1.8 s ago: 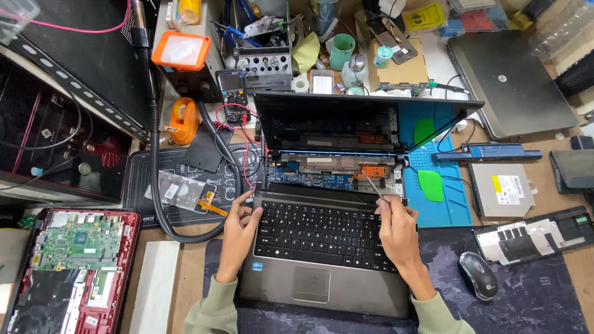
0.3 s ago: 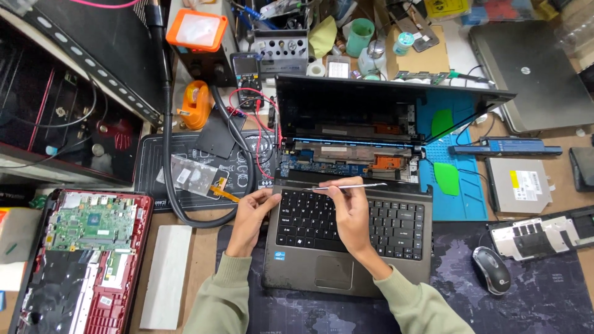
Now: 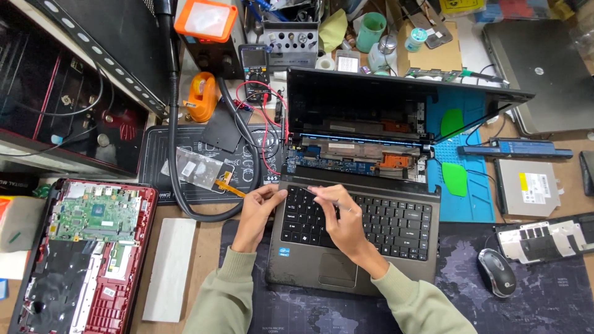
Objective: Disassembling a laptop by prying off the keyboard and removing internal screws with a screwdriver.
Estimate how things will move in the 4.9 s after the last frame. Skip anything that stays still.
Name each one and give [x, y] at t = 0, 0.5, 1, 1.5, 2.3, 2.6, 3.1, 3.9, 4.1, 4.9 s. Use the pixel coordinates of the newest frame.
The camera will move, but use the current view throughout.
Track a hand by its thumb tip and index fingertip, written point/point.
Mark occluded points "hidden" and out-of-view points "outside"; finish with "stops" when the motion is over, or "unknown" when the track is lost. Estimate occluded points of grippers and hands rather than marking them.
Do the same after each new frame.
grey laptop palm rest cover with touchpad: [354, 237] [355, 238] [355, 238] [355, 238] [353, 239] [357, 239] [358, 240] [355, 239] [354, 235] [356, 215]
metal tweezers: [320, 191] [306, 241] [325, 208] [346, 174] [439, 202] [453, 181] [447, 189] [400, 101] outside [300, 33]
right hand: [317, 196]/[317, 194] [297, 215]/[294, 214] [307, 198]/[302, 202] [330, 175]/[324, 172] [432, 208]/[430, 203] [457, 193]/[455, 189] [448, 193]/[444, 192] [416, 106]/[417, 91] [382, 2]/[375, 2] [314, 37]/[296, 41]

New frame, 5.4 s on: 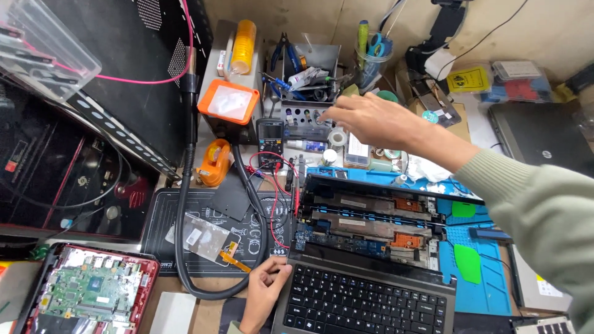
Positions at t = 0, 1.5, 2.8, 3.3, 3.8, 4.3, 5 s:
black laptop keyboard with silver back: [365, 304] [360, 312] [363, 316] [364, 301] [361, 299] [385, 315] [373, 316]
grey laptop palm rest cover with touchpad: [365, 304] [358, 332] stops
left hand: [290, 265]/[293, 267] [290, 267]/[292, 261] [288, 269]/[291, 266] [285, 262]/[287, 262] [283, 264]/[283, 263] [273, 326]/[321, 333] [313, 307]/[330, 303]
right hand: [342, 127]/[323, 118] [373, 296]/[389, 290] [382, 293]/[393, 297] [383, 290]/[400, 293] [403, 315]/[421, 322] outside outside/[389, 295]

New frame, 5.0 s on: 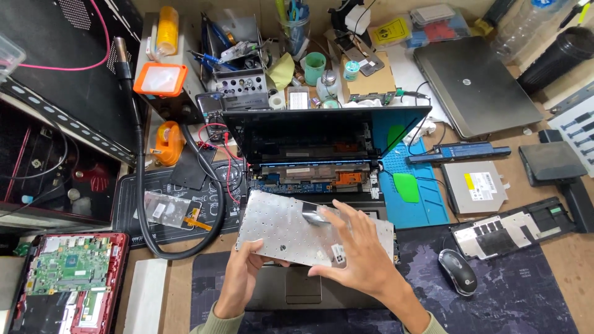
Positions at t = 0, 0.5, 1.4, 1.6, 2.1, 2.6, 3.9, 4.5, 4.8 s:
black laptop keyboard with silver back: [311, 232] [329, 226] [492, 200] stops
grey laptop palm rest cover with touchpad: [316, 262] [316, 262] [316, 262] [316, 262] [316, 262] [317, 254] [317, 253] [316, 248] [320, 238]
left hand: [261, 237]/[278, 234] [289, 220]/[308, 230] [357, 192]/[375, 199] [321, 189]/[334, 186] [246, 205]/[244, 194] [243, 225]/[242, 211] [243, 224]/[242, 210] [247, 226]/[238, 205] [253, 219]/[242, 199]
right hand: [309, 274]/[319, 210] [325, 267]/[335, 204] [464, 199]/[496, 180] [464, 197]/[500, 178] [377, 215]/[388, 194] [377, 220]/[388, 200] [381, 219]/[390, 209] [380, 222]/[392, 207] [382, 212]/[393, 198]

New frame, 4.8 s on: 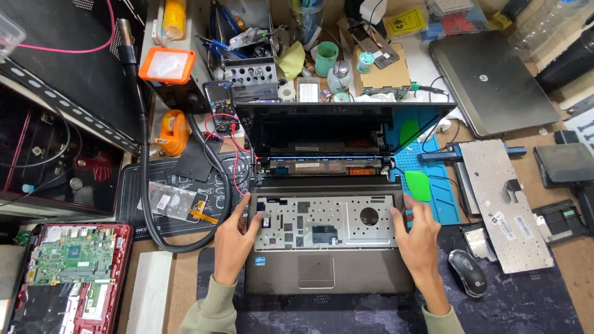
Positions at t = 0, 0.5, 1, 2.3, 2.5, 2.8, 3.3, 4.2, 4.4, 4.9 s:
grey laptop palm rest cover with touchpad: [328, 237] [329, 230] [331, 214] stops
left hand: [260, 215]/[248, 194] [260, 208]/[254, 191] [262, 195]/[256, 178] [264, 195]/[257, 176] [261, 199]/[256, 178] [260, 197]/[256, 177] [261, 199]/[256, 176] [259, 211]/[250, 200] [271, 227]/[264, 213] [276, 261]/[280, 256]
right hand: [392, 211]/[403, 197] [390, 205]/[397, 188] [392, 190]/[396, 174] [392, 191]/[392, 174] [391, 190]/[393, 174] [393, 191]/[393, 175] [395, 189]/[393, 173] [387, 193]/[396, 175] [380, 193]/[388, 175] [292, 279]/[297, 261]

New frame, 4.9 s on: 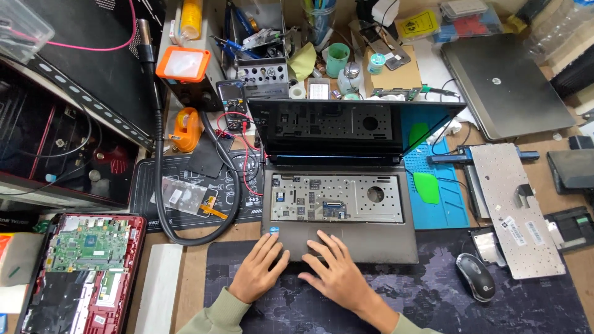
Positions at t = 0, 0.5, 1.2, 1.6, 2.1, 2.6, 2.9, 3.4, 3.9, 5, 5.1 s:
grey laptop palm rest cover with touchpad: [338, 212] [341, 202] [342, 190] [342, 190] [337, 211] stops
left hand: [283, 258]/[288, 253] [287, 251]/[285, 241] [273, 221]/[267, 206] [270, 223]/[265, 210] [279, 262]/[268, 223] [280, 260]/[264, 222] [279, 260]/[267, 221] [280, 259]/[267, 222] [265, 240]/[260, 242] [267, 217]/[263, 220] [267, 205]/[262, 207]
right hand: [299, 276]/[305, 259] [306, 250]/[301, 245] [304, 224]/[301, 214] [305, 226]/[300, 219] [302, 261]/[304, 236] [300, 262]/[305, 227] [300, 262]/[305, 228] [294, 274]/[304, 227] [280, 255]/[273, 252] [274, 252]/[270, 244] [276, 254]/[270, 241]

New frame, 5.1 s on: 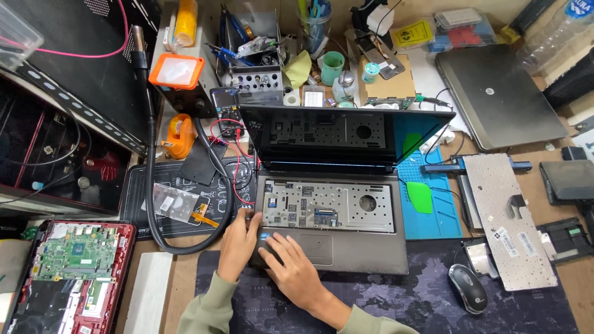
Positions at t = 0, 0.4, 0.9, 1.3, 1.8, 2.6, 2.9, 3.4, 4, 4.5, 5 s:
left hand: [259, 214]/[255, 216] [258, 209]/[255, 212] [276, 186]/[273, 165] [281, 187]/[287, 167] [287, 190]/[291, 169] [327, 201]/[318, 174] [328, 195]/[320, 174] [331, 200]/[320, 176] [383, 272]/[386, 266] [377, 269]/[383, 266] [378, 269]/[385, 265]
right hand: [268, 264]/[262, 251] [259, 272]/[263, 252] [273, 252]/[271, 223] [272, 251]/[273, 229] [320, 200]/[331, 170] [342, 194]/[346, 173] [341, 198]/[350, 173] [360, 198]/[360, 178] [391, 188]/[387, 175] [390, 189]/[392, 172] [398, 179]/[397, 171]

